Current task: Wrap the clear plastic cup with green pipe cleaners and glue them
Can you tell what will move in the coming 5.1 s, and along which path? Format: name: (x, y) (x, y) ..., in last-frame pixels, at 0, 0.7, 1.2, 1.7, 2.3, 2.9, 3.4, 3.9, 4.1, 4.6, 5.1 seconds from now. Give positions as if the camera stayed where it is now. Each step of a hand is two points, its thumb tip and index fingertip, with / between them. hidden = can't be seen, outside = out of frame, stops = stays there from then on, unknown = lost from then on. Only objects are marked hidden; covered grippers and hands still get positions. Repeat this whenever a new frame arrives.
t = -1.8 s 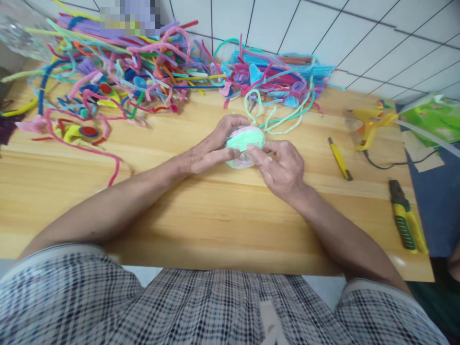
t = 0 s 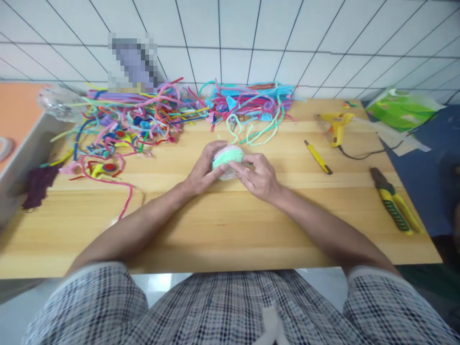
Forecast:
left hand: (226, 169)/(227, 147) (225, 171)/(227, 148) (231, 165)/(223, 148) (232, 155)/(228, 138) (235, 162)/(232, 146) (240, 167)/(240, 148) (239, 164)/(240, 146) stops
right hand: (239, 172)/(226, 165) (240, 175)/(226, 167) (232, 176)/(229, 157) (241, 168)/(235, 150) (244, 161)/(241, 160) (244, 162)/(242, 161) (254, 156)/(251, 154) (264, 138)/(262, 146) (264, 134)/(268, 144) (264, 134)/(268, 138) (273, 132)/(276, 133)

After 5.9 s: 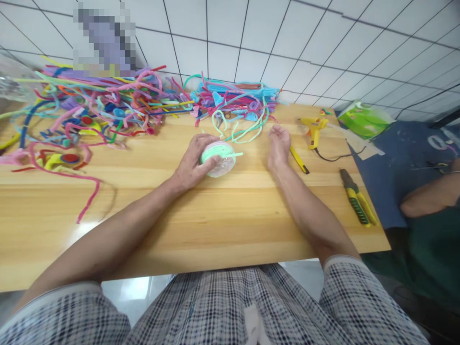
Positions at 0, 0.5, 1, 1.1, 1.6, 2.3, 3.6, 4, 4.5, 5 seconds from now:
right hand: (269, 125)/(273, 127) (280, 116)/(273, 116) (276, 144)/(273, 144) (275, 145)/(273, 146) (272, 139)/(269, 139) (281, 136)/(276, 135) (278, 147)/(273, 148) stops

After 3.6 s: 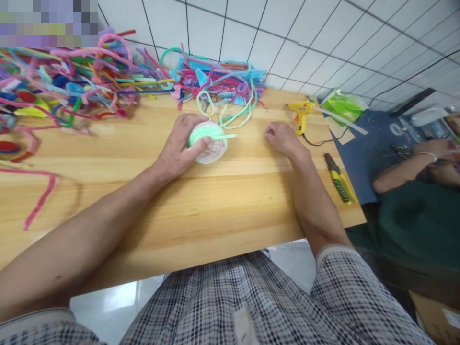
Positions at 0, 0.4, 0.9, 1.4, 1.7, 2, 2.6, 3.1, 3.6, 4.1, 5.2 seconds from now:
right hand: (267, 134)/(263, 136) (266, 133)/(261, 135) (264, 132)/(261, 135) (266, 134)/(264, 135) (265, 133)/(262, 137) (266, 133)/(262, 135) (263, 130)/(261, 136) (266, 133)/(262, 135) (267, 133)/(264, 135) (265, 132)/(264, 136) (269, 128)/(267, 127)

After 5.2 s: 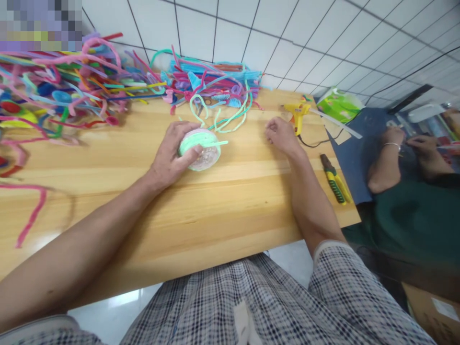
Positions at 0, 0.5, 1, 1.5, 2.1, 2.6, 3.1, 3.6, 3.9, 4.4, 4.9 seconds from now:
right hand: (265, 129)/(263, 128) (264, 138)/(262, 139) (265, 137)/(261, 137) (267, 131)/(265, 135) (267, 135)/(264, 136) (267, 131)/(265, 136) (260, 137)/(256, 140) (273, 141)/(272, 142) (274, 130)/(271, 131) (268, 134)/(265, 136) (267, 137)/(264, 139)

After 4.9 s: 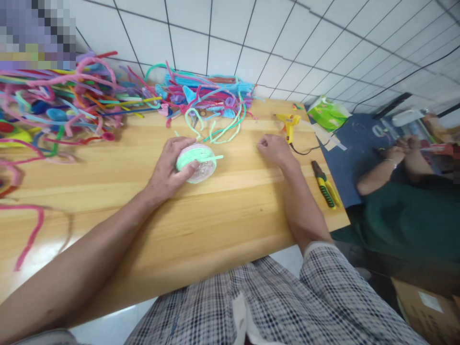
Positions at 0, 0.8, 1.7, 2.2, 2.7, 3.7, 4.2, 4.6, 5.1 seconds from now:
clear plastic cup wrapped in green pipe cleaners: (196, 162) (197, 162) (198, 163) (197, 162) (197, 162) (201, 163) (209, 159) (205, 158) (204, 161)
left hand: (197, 164)/(197, 144) (197, 164)/(197, 143) (198, 164)/(197, 143) (197, 164)/(197, 143) (198, 165)/(197, 143) (202, 166)/(197, 143) (211, 166)/(204, 140) stops
right hand: (261, 146)/(258, 147) (263, 143)/(261, 145) (265, 141)/(262, 141) (261, 146)/(258, 144) (261, 146)/(258, 148) (243, 149)/(241, 145) (221, 157)/(227, 159) (214, 158)/(219, 161) (209, 157)/(218, 162)

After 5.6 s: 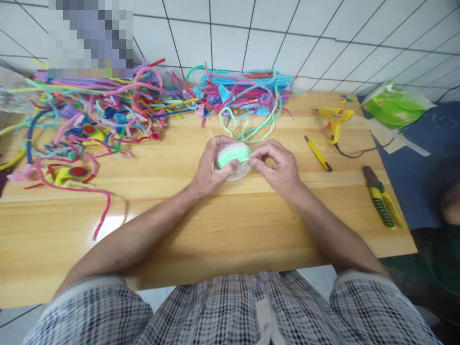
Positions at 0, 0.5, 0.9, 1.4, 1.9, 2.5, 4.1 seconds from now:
left hand: (239, 162)/(231, 143) (238, 162)/(235, 143) (236, 161)/(232, 143) (236, 161)/(231, 143) (237, 160)/(228, 143) (230, 156)/(227, 141) (229, 156)/(230, 140)
right hand: (248, 158)/(250, 161) (251, 159)/(245, 161) (252, 161)/(242, 162) (253, 161)/(242, 159) (253, 163)/(243, 158) (247, 165)/(243, 155) (247, 167)/(242, 153)

